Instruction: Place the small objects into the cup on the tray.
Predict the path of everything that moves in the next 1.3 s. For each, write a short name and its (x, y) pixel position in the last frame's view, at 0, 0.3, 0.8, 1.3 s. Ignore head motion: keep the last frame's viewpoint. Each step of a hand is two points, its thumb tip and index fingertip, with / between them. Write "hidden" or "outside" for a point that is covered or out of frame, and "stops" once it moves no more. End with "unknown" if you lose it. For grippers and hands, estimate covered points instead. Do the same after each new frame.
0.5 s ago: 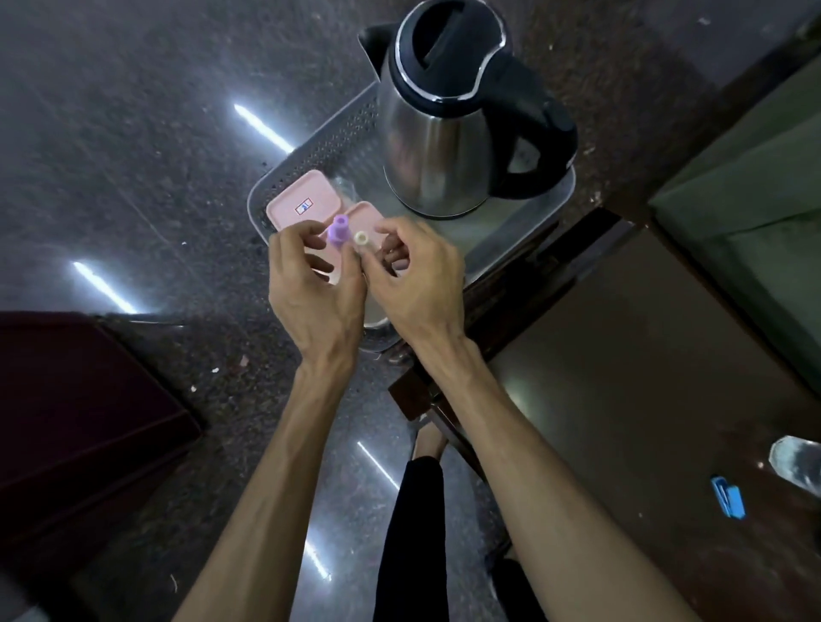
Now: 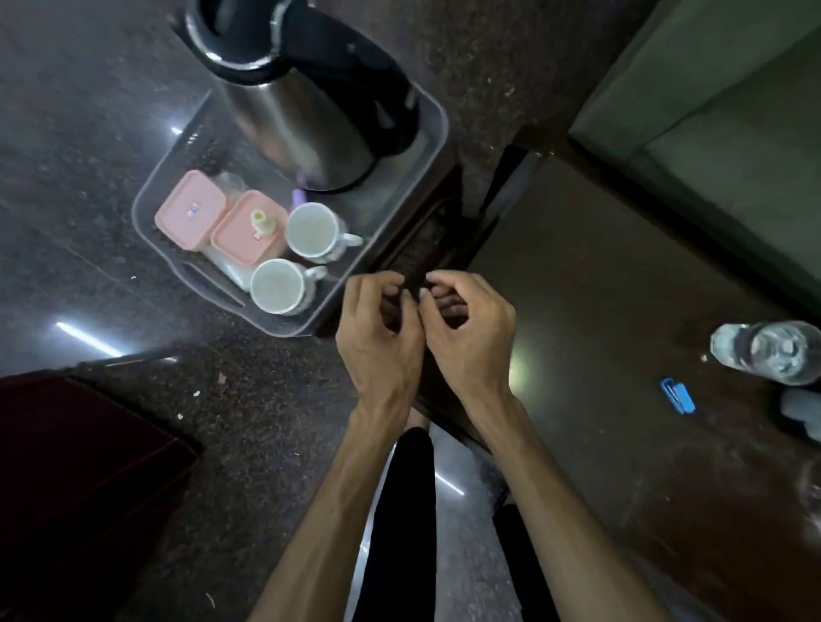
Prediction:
small blue stapler: (677, 396) (677, 396) (679, 396) (574, 355)
left hand: (400, 295)/(396, 285) (546, 347)/(550, 334) (668, 416)/(662, 387) (569, 371)/(570, 350)
right hand: (429, 290)/(433, 278) (569, 354)/(573, 342) (681, 414)/(702, 393) (573, 371)/(575, 359)

